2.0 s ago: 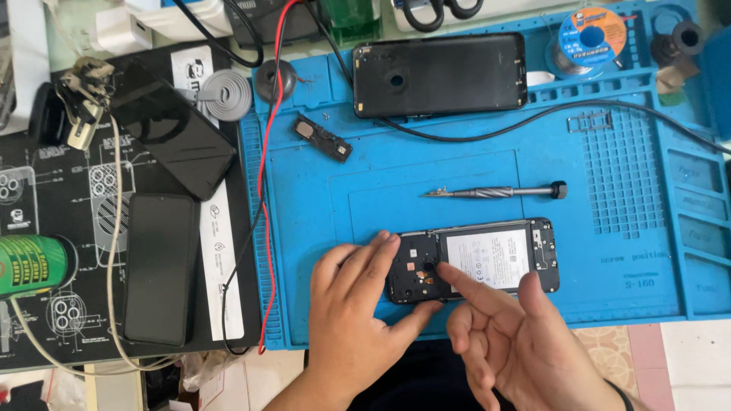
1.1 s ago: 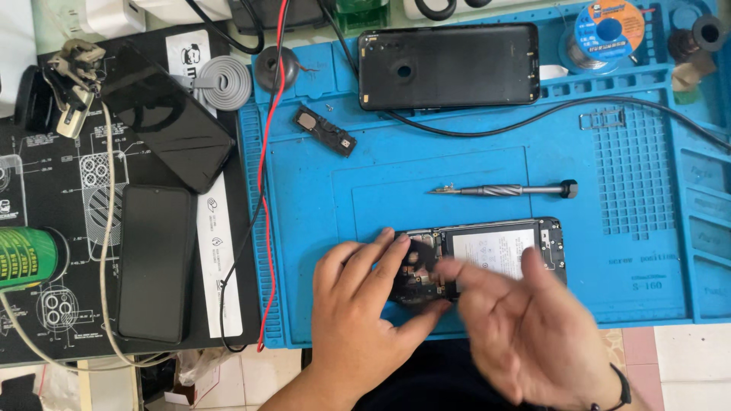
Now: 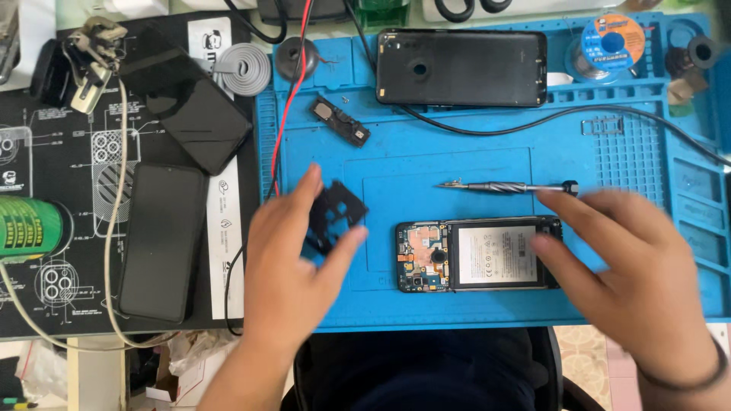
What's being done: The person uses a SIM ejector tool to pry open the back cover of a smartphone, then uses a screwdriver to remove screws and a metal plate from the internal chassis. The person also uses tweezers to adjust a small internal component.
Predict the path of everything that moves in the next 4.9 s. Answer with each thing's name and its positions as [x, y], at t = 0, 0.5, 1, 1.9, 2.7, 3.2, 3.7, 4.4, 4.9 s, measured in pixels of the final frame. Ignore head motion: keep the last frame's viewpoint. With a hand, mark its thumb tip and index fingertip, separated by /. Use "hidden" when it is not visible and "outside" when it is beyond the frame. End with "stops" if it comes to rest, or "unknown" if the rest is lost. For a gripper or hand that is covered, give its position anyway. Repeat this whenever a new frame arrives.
opened smartphone with exposed battery and board: [480, 255] [480, 255] [480, 255] [480, 255] [467, 232] [439, 248] [443, 254] stops
silver precision screwdriver: [508, 187] [507, 191] [482, 261] [511, 162] stops
left hand: [362, 238]/[314, 174] [381, 271]/[352, 241] [385, 277]/[361, 243] [386, 281]/[364, 245] [408, 285]/[346, 213] [432, 274]/[453, 246] [439, 298]/[462, 259] stops
right hand: [540, 246]/[542, 199] [520, 210]/[515, 193] [509, 275]/[497, 251] [504, 224]/[503, 177] [476, 265]/[483, 215] [476, 251]/[504, 222] [481, 244]/[498, 227] [480, 248]/[496, 231] [478, 248]/[498, 234]

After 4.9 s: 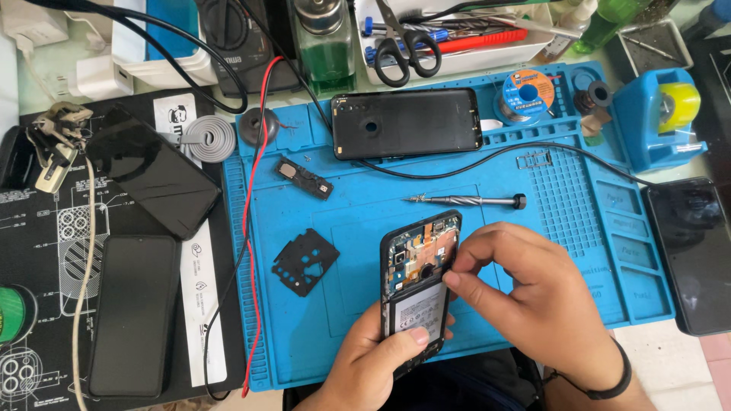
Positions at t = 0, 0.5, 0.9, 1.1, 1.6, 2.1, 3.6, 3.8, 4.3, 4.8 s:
right hand: [449, 283]/[464, 269] [454, 282]/[460, 262] [444, 288]/[464, 268] [451, 282]/[468, 264] [466, 278]/[458, 248] [460, 286]/[450, 272] [458, 273]/[442, 253] [457, 274]/[437, 249] [456, 272]/[441, 251] [454, 272]/[447, 262]

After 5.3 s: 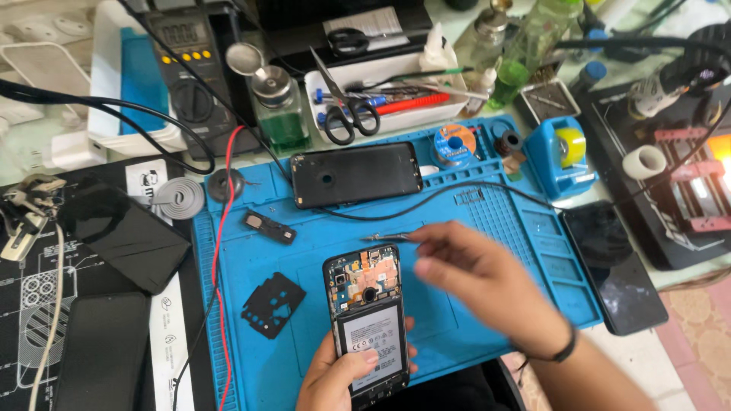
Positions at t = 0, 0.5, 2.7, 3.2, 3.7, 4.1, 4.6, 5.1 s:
opened smartphone with exposed battery and board: [369, 323] [364, 315] hidden [371, 301] [384, 320] stops
long silver tweezers: hidden hidden hidden hidden hidden [486, 298] [468, 293] [465, 290]
right hand: [422, 267]/[412, 243] [424, 237]/[423, 222] outside unknown

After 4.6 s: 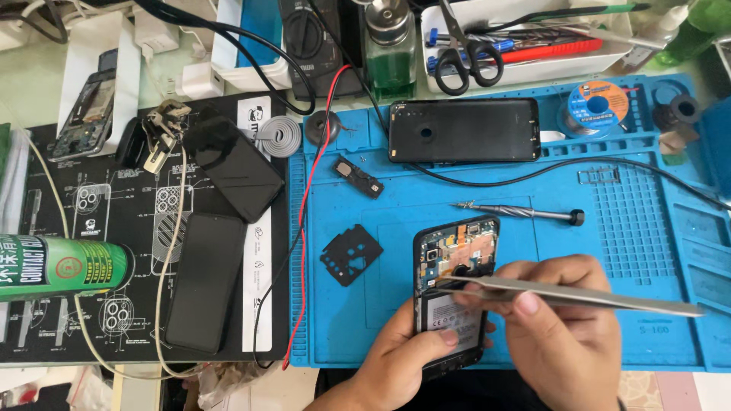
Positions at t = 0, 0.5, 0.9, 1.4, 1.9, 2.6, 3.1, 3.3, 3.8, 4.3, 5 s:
opened smartphone with exposed battery and board: [452, 295] [453, 294] [450, 292] [446, 291] [448, 289] [442, 293] [443, 309] [439, 309] [415, 297] [434, 298] [434, 298]
long silver tweezers: [571, 295] [567, 290] [562, 290] [556, 290] [558, 286] [643, 301] [593, 291] [603, 290] stops
black smartphone with working screen in a dark case: outside outside outside outside outside outside outside outside outside outside [527, 131]
left hand: [446, 336]/[465, 298] [448, 335]/[468, 291] [448, 333]/[469, 293] [447, 331]/[469, 288] [447, 332]/[471, 293] [436, 338]/[460, 289] [428, 314]/[428, 281] [430, 316]/[432, 287] [403, 350]/[361, 276] [412, 378]/[370, 293] [456, 139]/[543, 125]
right hand: [526, 298]/[533, 287] [523, 291]/[525, 276] [514, 289]/[521, 274] [508, 287]/[518, 270] [510, 285]/[518, 269] [574, 320]/[584, 287] [619, 319]/[632, 289] [714, 322]/outside outside outside [536, 257]/[613, 93]

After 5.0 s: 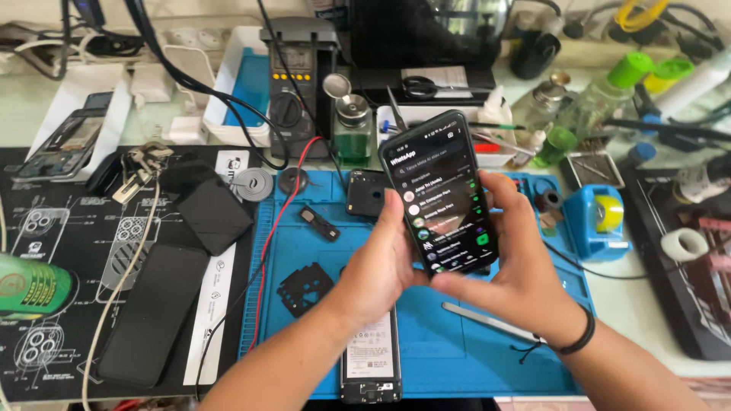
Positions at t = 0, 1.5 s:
left hand: [389, 194]/[449, 193] [391, 202]/[404, 170]
right hand: [440, 282]/[484, 176] [473, 201]/[465, 211]

